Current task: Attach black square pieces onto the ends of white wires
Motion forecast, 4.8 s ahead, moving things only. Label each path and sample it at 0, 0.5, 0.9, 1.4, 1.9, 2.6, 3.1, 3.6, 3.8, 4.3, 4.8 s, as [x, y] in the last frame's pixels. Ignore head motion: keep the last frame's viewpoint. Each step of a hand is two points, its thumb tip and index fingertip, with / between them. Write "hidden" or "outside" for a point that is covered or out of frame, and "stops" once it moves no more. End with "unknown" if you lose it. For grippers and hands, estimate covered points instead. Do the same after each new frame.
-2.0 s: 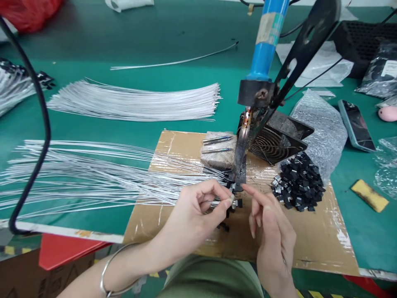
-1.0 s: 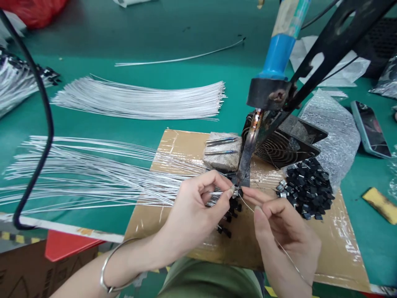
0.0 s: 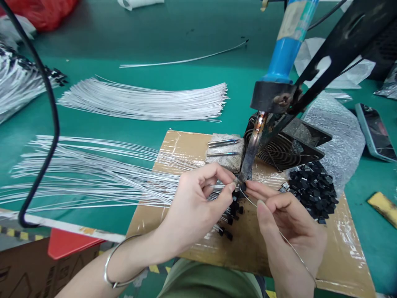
thin silver solder wire: [279, 232] [280, 233] [279, 233] [279, 233] [277, 235] [276, 236] [274, 235] [274, 235] [273, 235] [273, 235] [271, 237]
right hand: [256, 201]/[259, 217] [256, 200]/[260, 216] [255, 201]/[260, 216] [255, 198]/[259, 214] [254, 202]/[257, 216] [252, 204]/[256, 217] [252, 204]/[255, 218] [253, 203]/[255, 217] [251, 202]/[254, 215] [250, 203]/[253, 215] [249, 204]/[251, 214]

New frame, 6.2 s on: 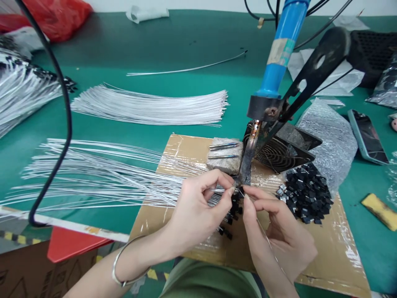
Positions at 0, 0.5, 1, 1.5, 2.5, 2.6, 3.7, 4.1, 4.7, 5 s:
thin silver solder wire: [264, 233] [264, 235] [289, 251] [329, 229] [319, 233] [315, 235] [276, 248] [271, 250] [271, 240] [275, 242]
pair of white wires: [149, 180] [148, 180] [141, 181] hidden hidden hidden hidden hidden hidden hidden
pair of white wires: hidden hidden hidden hidden [109, 137] [115, 147] [139, 176] stops
left hand: [230, 189]/[233, 196] [229, 190]/[233, 198] [219, 189]/[223, 195] [191, 129]/[191, 126] [176, 170]/[172, 177] [192, 196]/[184, 204] [234, 210]/[229, 222] [234, 217]/[226, 226] [238, 214]/[230, 223] [238, 209]/[230, 219]
right hand: [247, 201]/[246, 208] [246, 201]/[246, 207] [318, 206]/[300, 204] [351, 218]/[301, 203] [339, 222]/[304, 219] [285, 220]/[266, 224] [254, 217]/[242, 226] [242, 218]/[240, 234] [251, 213]/[244, 227] [251, 210]/[241, 209]

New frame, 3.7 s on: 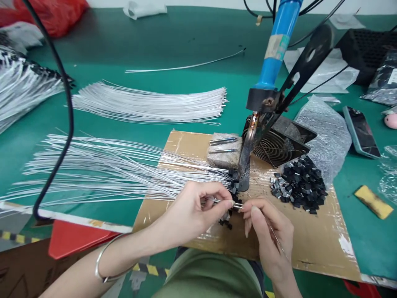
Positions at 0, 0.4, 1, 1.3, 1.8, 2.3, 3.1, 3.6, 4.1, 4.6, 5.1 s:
thin silver solder wire: [273, 233] [268, 235] [268, 227] [272, 228] [271, 227] [274, 224] [274, 224] [273, 223] [270, 227] [272, 227] [275, 221]
right hand: [252, 206]/[241, 215] [241, 207]/[239, 223] [249, 203]/[243, 217] [249, 200]/[240, 199] [242, 205]/[236, 206] [242, 205]/[237, 209] [243, 202]/[237, 205] [243, 201]/[236, 202] [240, 202]/[235, 200] [242, 203]/[237, 204] [243, 202]/[237, 204]

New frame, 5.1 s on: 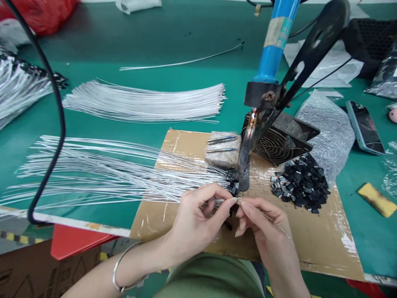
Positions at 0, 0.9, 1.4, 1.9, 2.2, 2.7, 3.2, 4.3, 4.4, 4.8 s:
thin silver solder wire: [276, 223] [314, 238] [298, 233] [278, 228] [278, 233] [282, 247] [272, 229] [274, 220] stops
pair of white wires: [141, 173] [143, 173] [143, 173] [144, 174] [145, 174] [147, 172] [147, 169] [149, 164] stops
black square piece: hidden [275, 187] [278, 186] [240, 201] [239, 201] [239, 198] [237, 190] [238, 178] stops
left hand: [231, 197]/[231, 208] [229, 199]/[229, 204] [230, 197]/[231, 203] [235, 201]/[233, 208] [236, 201]/[233, 207] [236, 197]/[234, 204] [234, 190]/[231, 196] [233, 177]/[230, 182] stops
right hand: [243, 203]/[237, 205] [279, 192]/[279, 191] [280, 192]/[279, 192] [246, 197]/[242, 198] [244, 198]/[239, 197] [262, 196]/[244, 188] [259, 202]/[257, 219] [254, 193]/[256, 208] stops

